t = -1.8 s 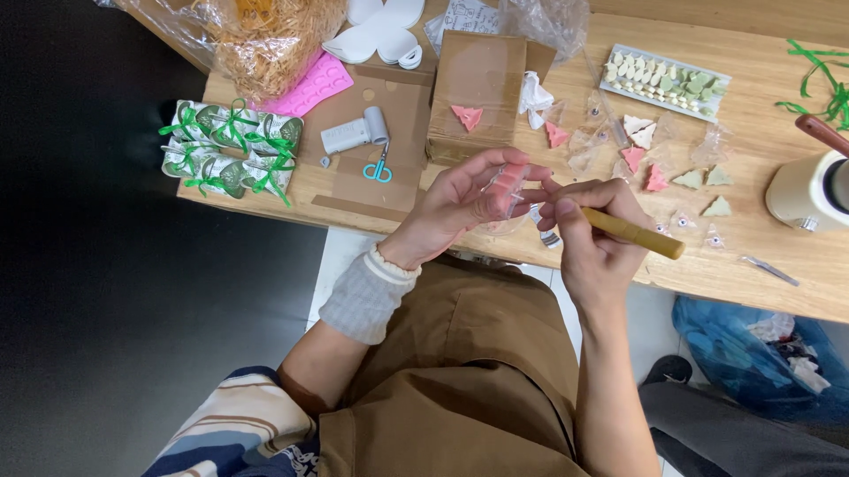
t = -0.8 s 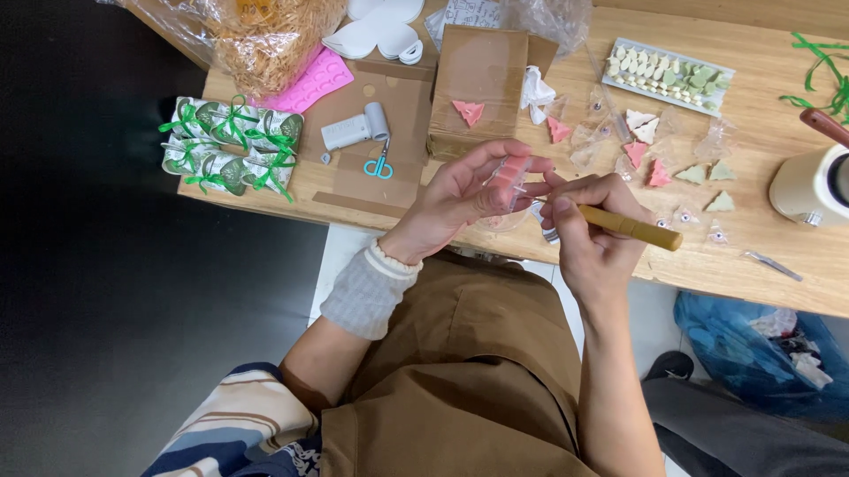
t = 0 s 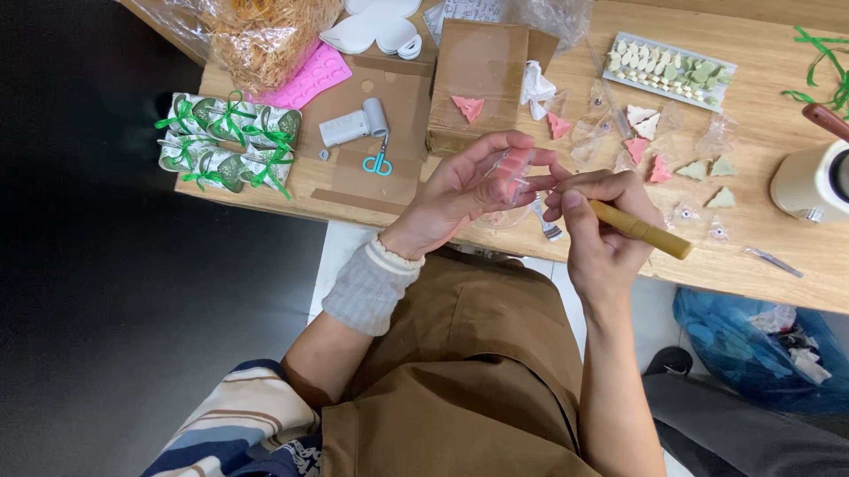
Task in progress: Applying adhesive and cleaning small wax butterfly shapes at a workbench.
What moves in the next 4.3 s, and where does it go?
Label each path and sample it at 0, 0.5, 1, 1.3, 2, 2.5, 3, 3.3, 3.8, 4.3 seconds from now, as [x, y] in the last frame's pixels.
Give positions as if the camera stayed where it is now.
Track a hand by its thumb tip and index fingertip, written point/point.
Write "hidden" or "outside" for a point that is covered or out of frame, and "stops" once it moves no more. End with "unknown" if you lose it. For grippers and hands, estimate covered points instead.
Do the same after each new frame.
left hand: [510, 188]/[533, 144] [510, 192]/[532, 145] [513, 193]/[532, 144] [515, 190]/[531, 141] [507, 191]/[528, 139] [508, 200]/[528, 138] [507, 173]/[522, 133] [506, 180]/[515, 148] [503, 185]/[511, 152] [502, 187]/[510, 154]
right hand: [573, 189]/[578, 202] [567, 192]/[572, 206] [566, 189]/[571, 206] [566, 191]/[571, 208] [557, 196]/[563, 214] [581, 194]/[585, 206] [567, 185]/[570, 197] [568, 184]/[571, 199] [565, 188]/[568, 202] [562, 190]/[567, 207]

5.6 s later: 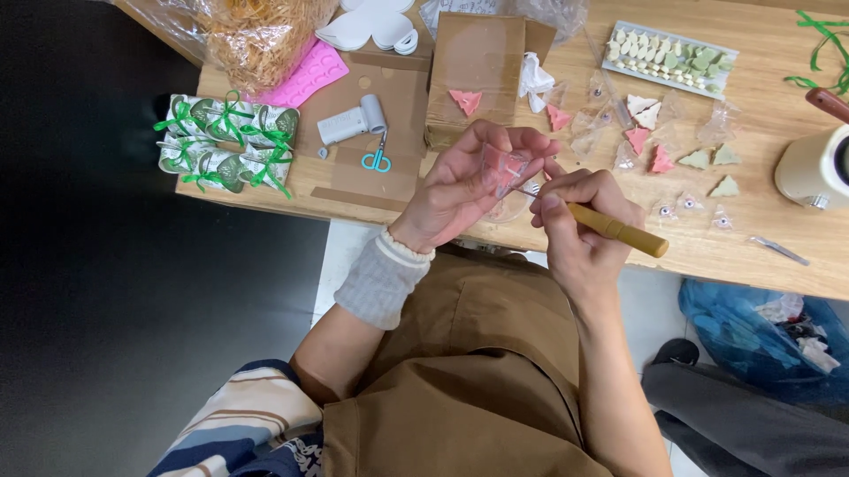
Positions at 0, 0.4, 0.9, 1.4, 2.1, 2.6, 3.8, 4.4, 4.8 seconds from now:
wooden-handled needle tool: [601, 224] [598, 227] [595, 229] [592, 231] [618, 204] [609, 211] [598, 223] [602, 228] [590, 234]
pink tree-shaped wax piece: [501, 170] [503, 170] [502, 169] [503, 168] [520, 181] [515, 183] [523, 188] [514, 189] [512, 189]
left hand: [496, 179]/[500, 158] [495, 181]/[499, 161] [495, 181]/[497, 159] [495, 179]/[500, 154] [507, 152]/[549, 142] [504, 153]/[545, 143] [512, 159]/[547, 153] stops
right hand: [551, 189]/[556, 203] [552, 189]/[556, 204] [548, 193]/[552, 206] [545, 193]/[549, 210] [580, 165]/[585, 174] [564, 171]/[572, 186] [565, 175]/[573, 190] [554, 181]/[565, 196] [545, 188]/[555, 200]

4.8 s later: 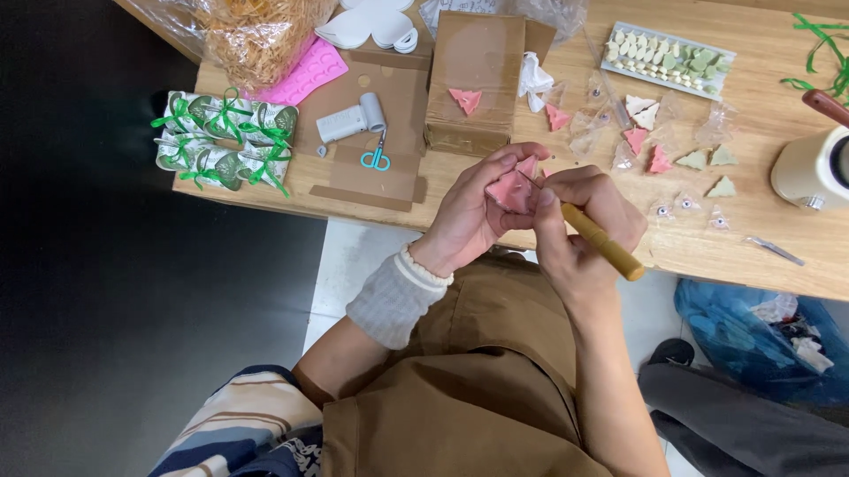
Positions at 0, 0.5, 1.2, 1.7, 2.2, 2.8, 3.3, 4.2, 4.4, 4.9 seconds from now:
wooden-handled needle tool: [590, 233] [587, 235] [590, 230] [593, 230] [588, 235] [579, 238] [565, 251] [572, 239] [583, 234] [593, 230]
right hand: [545, 186]/[556, 199] [538, 191]/[550, 203] [549, 182]/[556, 195] [550, 182]/[559, 194] [542, 188]/[551, 200] [533, 193]/[546, 204] [519, 203]/[533, 212] [520, 206]/[532, 211] [529, 209]/[539, 216] [534, 211]/[543, 217]

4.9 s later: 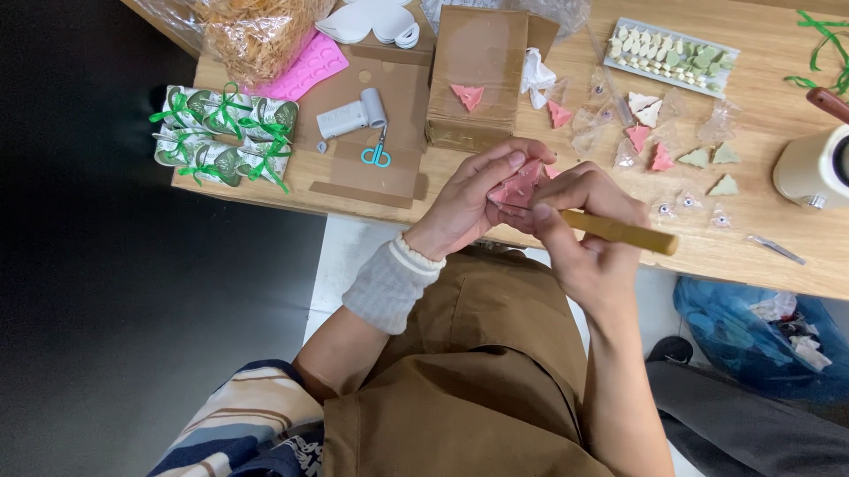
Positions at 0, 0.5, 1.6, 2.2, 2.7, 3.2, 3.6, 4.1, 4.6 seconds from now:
wooden-handled needle tool: [597, 227] [640, 223] [596, 169] stops
pink tree-shaped wax piece: [516, 188] [515, 183] [503, 184] [508, 190] [504, 185] [507, 185] [507, 186] [497, 184] [497, 181]
small black-and-white striped brush: hidden [552, 219] [547, 210] [600, 204] [556, 192] [564, 183] [580, 180] [545, 187] [552, 187]
left hand: [515, 154]/[547, 157] [512, 149]/[545, 151] [511, 201]/[504, 165] [510, 207]/[512, 150] [509, 201]/[502, 143] stops
right hand: [537, 207]/[545, 213] [570, 200]/[573, 207] [544, 225]/[572, 212] [620, 218]/[602, 236] [578, 201]/[569, 214] [577, 190]/[570, 208] [593, 187]/[595, 211] [570, 193]/[572, 212] [582, 189]/[581, 210]

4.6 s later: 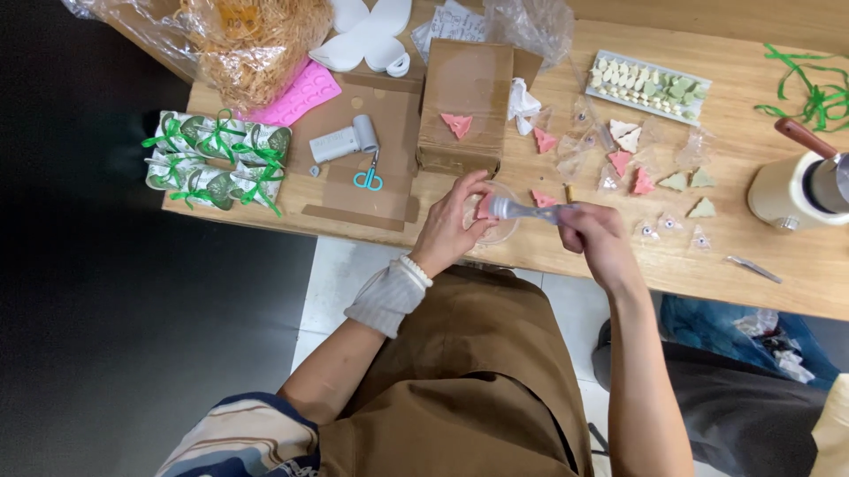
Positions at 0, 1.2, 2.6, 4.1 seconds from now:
pink tree-shaped wax piece: [486, 207] [473, 180] [476, 192] [497, 213]
small black-and-white striped brush: [539, 212] [598, 199] [584, 226] [588, 227]
left hand: [496, 222]/[483, 170] [461, 172]/[486, 180] [461, 180]/[494, 190] [492, 204]/[498, 191]
right hand: [567, 214]/[567, 235] [625, 210]/[621, 240] [598, 243]/[581, 254] [511, 204]/[510, 190]

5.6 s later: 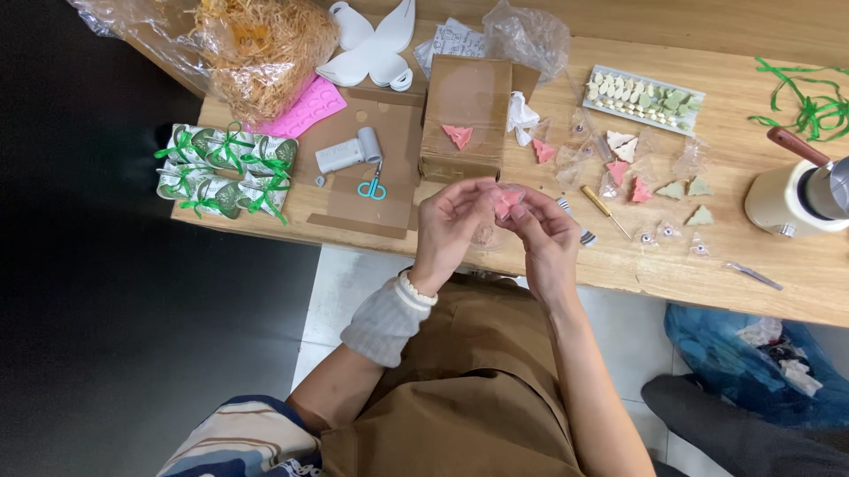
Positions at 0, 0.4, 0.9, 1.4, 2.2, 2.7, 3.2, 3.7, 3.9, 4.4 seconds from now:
pink tree-shaped wax piece: [505, 201] [507, 204] [499, 205] [495, 209] [498, 208] [504, 222] [505, 221] [503, 208] [507, 211] [513, 210]
left hand: [491, 198]/[490, 179] [492, 194]/[499, 187] [486, 192]/[494, 191] [483, 196]/[489, 196] [503, 217]/[506, 200] [497, 215]/[509, 201] [504, 210]/[509, 205] [502, 199]/[501, 198] [502, 203]/[504, 201] [504, 213]/[516, 184]
right hand: [519, 208]/[516, 186] [521, 207]/[514, 195] [521, 206]/[512, 198] [504, 213]/[509, 203] [516, 208]/[520, 207] [520, 212]/[517, 198] [518, 208]/[514, 200] [512, 217]/[516, 205] [517, 213]/[520, 205] [523, 211]/[529, 210]

